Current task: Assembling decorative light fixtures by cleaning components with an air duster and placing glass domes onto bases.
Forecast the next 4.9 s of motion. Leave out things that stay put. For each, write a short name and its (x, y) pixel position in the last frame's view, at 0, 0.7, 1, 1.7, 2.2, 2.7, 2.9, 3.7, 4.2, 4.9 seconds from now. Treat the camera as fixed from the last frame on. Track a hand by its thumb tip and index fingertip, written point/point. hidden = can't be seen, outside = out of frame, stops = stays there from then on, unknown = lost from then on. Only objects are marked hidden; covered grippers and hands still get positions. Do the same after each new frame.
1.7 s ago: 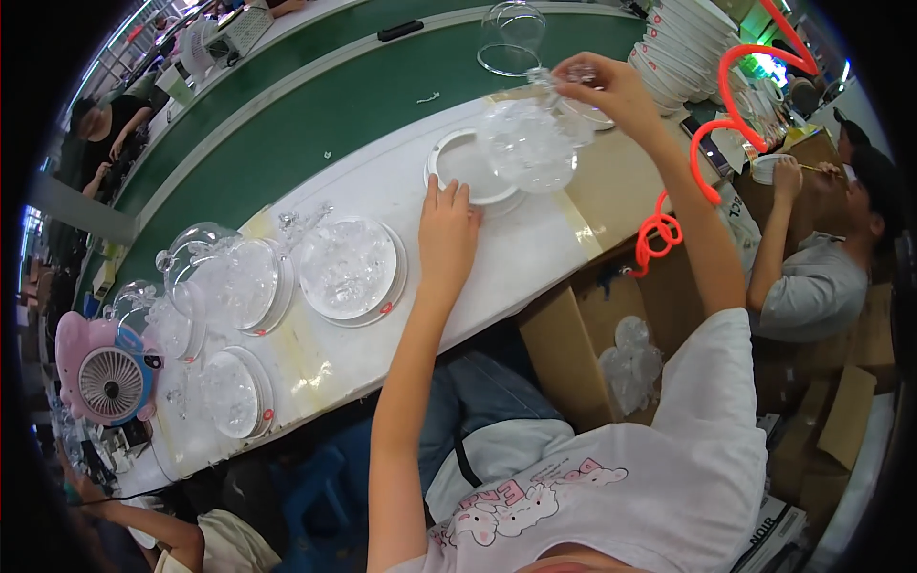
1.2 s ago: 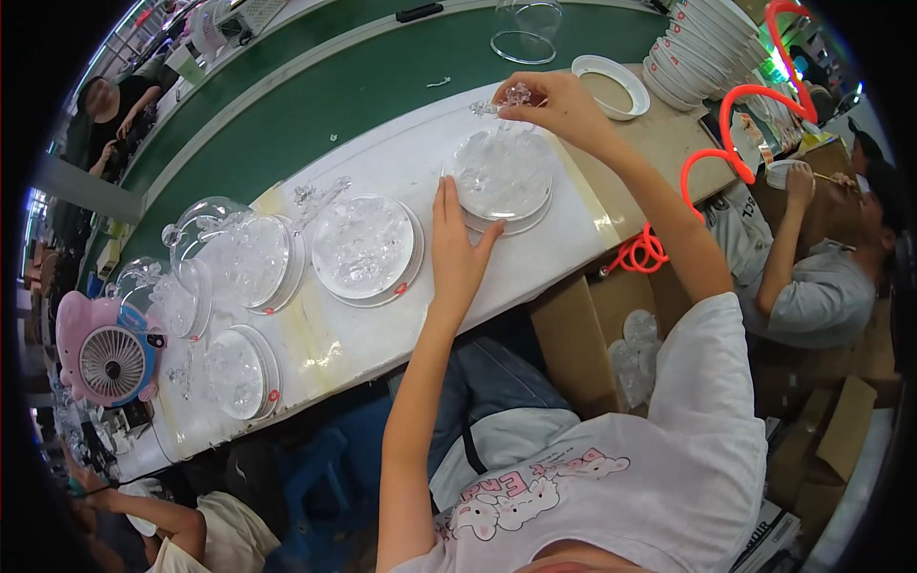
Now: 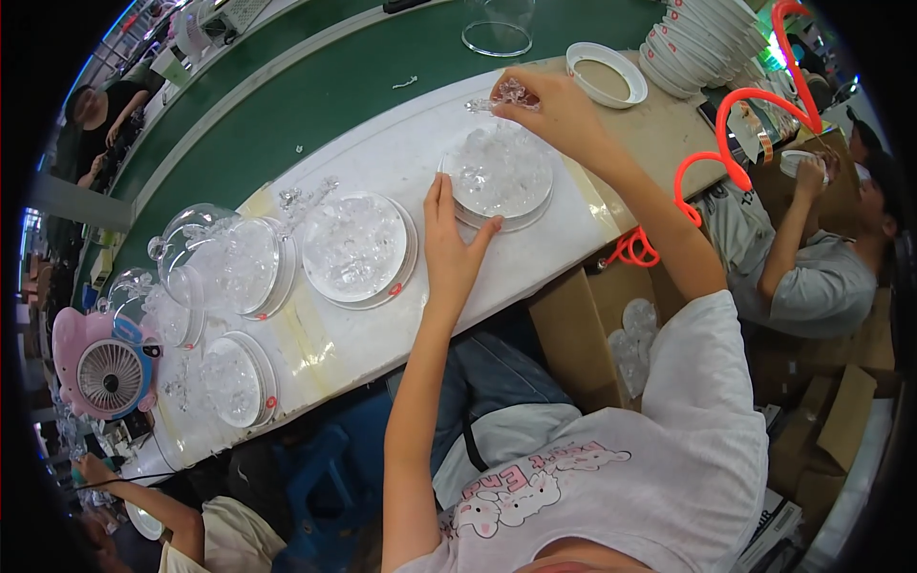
clear crystal ornament on disc: (503, 155) (502, 148) (500, 153) (506, 158) (487, 156) (472, 163) stops
round white lamp base: (500, 188) (501, 190) (499, 190) (503, 190) (497, 178) (487, 180) (494, 173) (472, 193) stops
clear glass dome with knob: (499, 23) (499, 23) (499, 23) (499, 23) (499, 23) (499, 23) (499, 23) outside (111, 417) (171, 423)
left hand: (498, 222)/(446, 176) (500, 224)/(444, 176) (499, 224)/(445, 176) (502, 222)/(453, 176) (501, 210)/(450, 175) (494, 213)/(452, 178) (504, 210)/(462, 174) (319, 420)/(295, 407) (277, 396)/(225, 408) (280, 390)/(227, 400)
right hand: (498, 110)/(501, 95) (511, 101)/(514, 90) (506, 106)/(510, 94) (503, 112)/(510, 98) (491, 101)/(491, 88) outside outside outside unknown

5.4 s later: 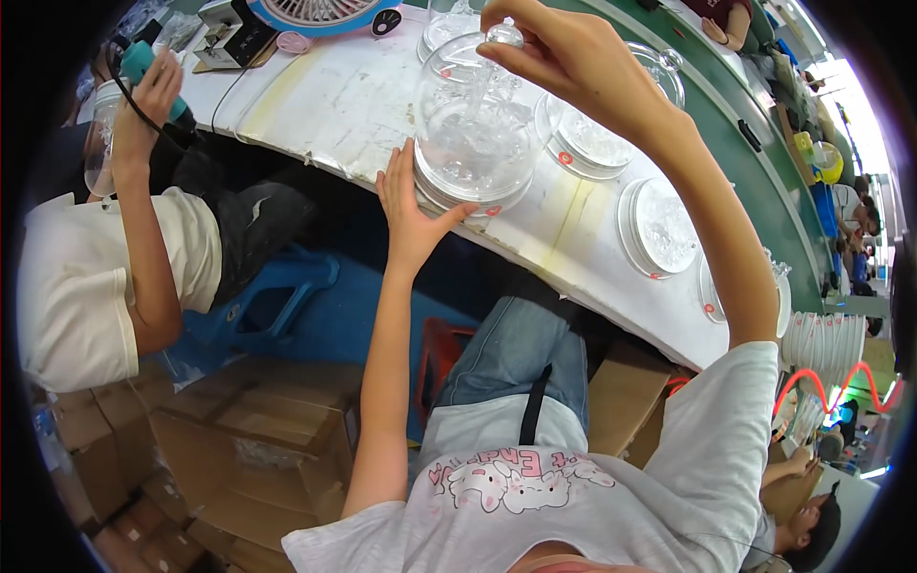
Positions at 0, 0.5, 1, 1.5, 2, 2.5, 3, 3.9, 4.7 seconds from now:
clear glass dome with knob: (477, 112) (475, 116) (479, 120) (457, 123) (408, 124) (389, 124) (382, 127) (399, 128) (453, 118)
left hand: (478, 208)/(410, 144) (476, 208)/(410, 144) (477, 209)/(411, 142) (461, 208)/(402, 150) (458, 190)/(403, 131) (428, 182)/(385, 130) (435, 186)/(386, 132) (443, 194)/(384, 134) (468, 194)/(411, 133)
right hand: (504, 53)/(507, 22) (502, 54)/(511, 26) (503, 53)/(514, 30) (486, 65)/(495, 36) (465, 56)/(469, 40) (448, 44)/(438, 28) (443, 42)/(433, 26) (459, 51)/(448, 28) (472, 55)/(494, 21)

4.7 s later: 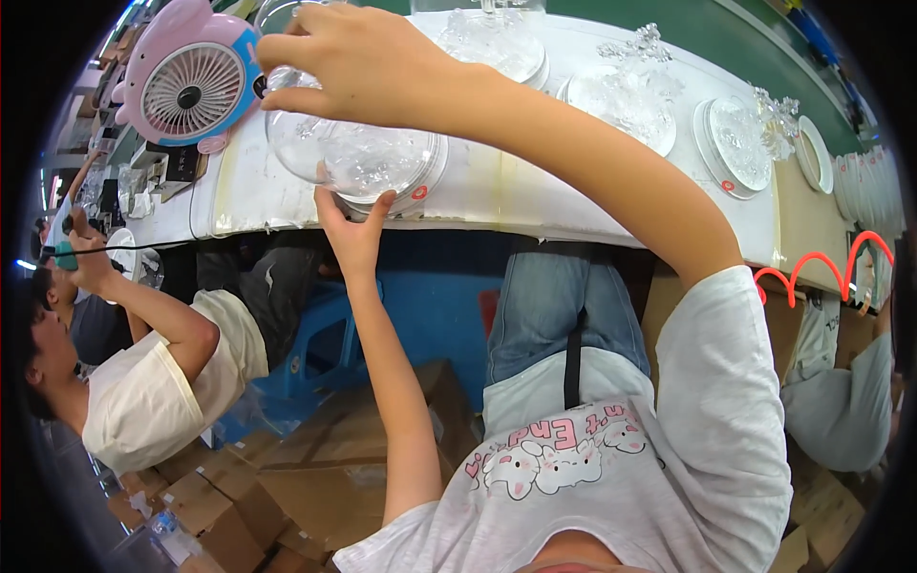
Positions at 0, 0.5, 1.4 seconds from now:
clear glass dome with knob: (344, 136) (352, 139) (396, 125)
left hand: (395, 191)/(327, 166) (457, 188)/(349, 181) (458, 205)/(409, 193)
right hand: (267, 112)/(267, 70) (306, 100)/(305, 72) (388, 58)/(377, 35)

